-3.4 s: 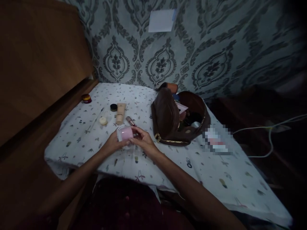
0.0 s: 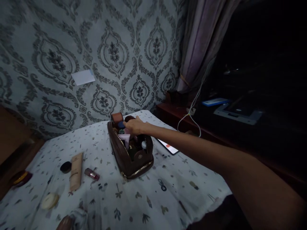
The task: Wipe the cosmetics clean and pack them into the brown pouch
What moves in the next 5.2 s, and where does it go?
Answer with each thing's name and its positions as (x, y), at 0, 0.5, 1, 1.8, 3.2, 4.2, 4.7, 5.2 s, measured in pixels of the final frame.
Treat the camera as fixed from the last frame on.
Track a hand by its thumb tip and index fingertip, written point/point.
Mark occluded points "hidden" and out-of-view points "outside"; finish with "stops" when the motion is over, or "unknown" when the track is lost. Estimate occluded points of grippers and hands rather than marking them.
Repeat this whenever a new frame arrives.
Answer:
white wipe: hidden (80, 228) (36, 219) (11, 177) (74, 211) (79, 206) (69, 203) (61, 229)
red jar with gold lid: (21, 179) (21, 179) (21, 179) (23, 178) (92, 202) (93, 203) (87, 206) (85, 206)
right hand: (131, 131)/(125, 128) (128, 130)/(126, 127) (95, 189)/(94, 196) (75, 210)/(82, 214) (78, 225)/(81, 207) (77, 224)/(83, 207) (74, 228)/(81, 207) outside/(79, 206)

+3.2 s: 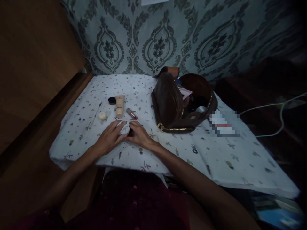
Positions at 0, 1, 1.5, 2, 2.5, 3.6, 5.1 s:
white wipe: (125, 129) (127, 127) (121, 123) (117, 133) (117, 135) (122, 133) (120, 130)
left hand: (125, 134)/(127, 123) (128, 135)/(131, 132) (125, 123)/(123, 126) (119, 129)/(119, 133) (119, 131)/(120, 133) (123, 138)/(123, 127) (125, 124)/(124, 129)
right hand: (122, 138)/(124, 130) (122, 137)/(126, 130) (121, 138)/(125, 130) (121, 140)/(124, 129) (125, 140)/(122, 122) (126, 137)/(125, 124) (131, 139)/(127, 127)

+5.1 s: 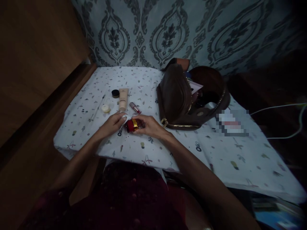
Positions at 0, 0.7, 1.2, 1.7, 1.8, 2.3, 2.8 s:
red jar with gold lid: (132, 125) (133, 122) (133, 119) (133, 118) (133, 119) (132, 120) (130, 125)
left hand: (128, 117)/(127, 122) (125, 125)/(131, 116) (124, 128)/(132, 124) (122, 129)/(129, 127) (122, 128)/(129, 128) (122, 127)/(128, 127) (119, 123)/(122, 120)
right hand: (133, 132)/(130, 121) (132, 131)/(129, 115) (132, 126)/(131, 114) (135, 123)/(133, 114) (136, 122)/(132, 115) (137, 121)/(131, 117) (133, 129)/(128, 116)

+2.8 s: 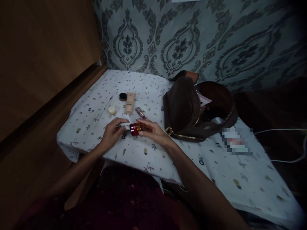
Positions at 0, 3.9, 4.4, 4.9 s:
white wipe: (125, 123) hidden (122, 141) (121, 142)
red jar with gold lid: (136, 129) (200, 105) (202, 108) (202, 108)
right hand: (138, 134)/(135, 120) (203, 109)/(206, 100) (227, 110)/(216, 106) (224, 113)/(212, 110)

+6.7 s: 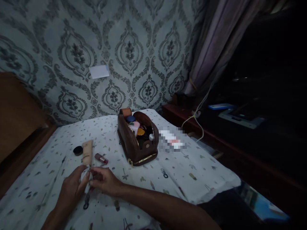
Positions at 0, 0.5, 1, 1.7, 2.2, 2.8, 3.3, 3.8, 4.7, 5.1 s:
white wipe: (86, 179) (99, 174) (99, 174) (102, 176) (101, 177) (99, 180) (99, 182) (98, 173) (90, 169) (99, 171)
cream jar with yellow lid: (91, 176) (104, 171) (104, 167) (105, 168) (104, 167) (103, 167) (105, 168) (105, 165) (103, 167) (104, 168)
left hand: (89, 172)/(88, 169) (101, 161)/(100, 165) (97, 163)/(101, 160) (106, 171)/(105, 161) (101, 169)/(102, 168) (97, 167)/(100, 170) (101, 172)/(103, 163) (94, 168)/(99, 163) (88, 163)/(91, 161) (103, 173)/(102, 161)
right hand: (85, 185)/(83, 172) (100, 190)/(98, 166) (101, 177)/(99, 165) (103, 176)/(97, 162) (103, 167)/(99, 163) (100, 170)/(100, 167) (103, 166)/(103, 166) (103, 171)/(101, 163) (103, 168)/(104, 162) (102, 172)/(105, 165)

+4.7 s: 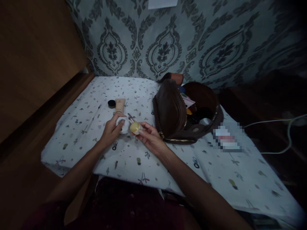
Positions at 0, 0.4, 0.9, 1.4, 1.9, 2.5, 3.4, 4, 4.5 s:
white wipe: (123, 125) (131, 131) (127, 128) (127, 130) (130, 132) (129, 130) (131, 129) (129, 126) (128, 129)
left hand: (124, 120)/(125, 118) (135, 134)/(135, 123) (133, 128)/(132, 125) (135, 128)/(131, 127) (135, 129)/(132, 126) (137, 133)/(134, 124) (135, 132)/(136, 123) (129, 131)/(134, 125) (132, 130)/(130, 132)
right hand: (138, 130)/(138, 125) (136, 133)/(138, 128) (134, 136)/(135, 124) (139, 134)/(134, 127) (137, 136)/(132, 125) (142, 131)/(136, 124) (141, 126)/(137, 126) (142, 125)/(138, 129) (149, 122)/(138, 128)

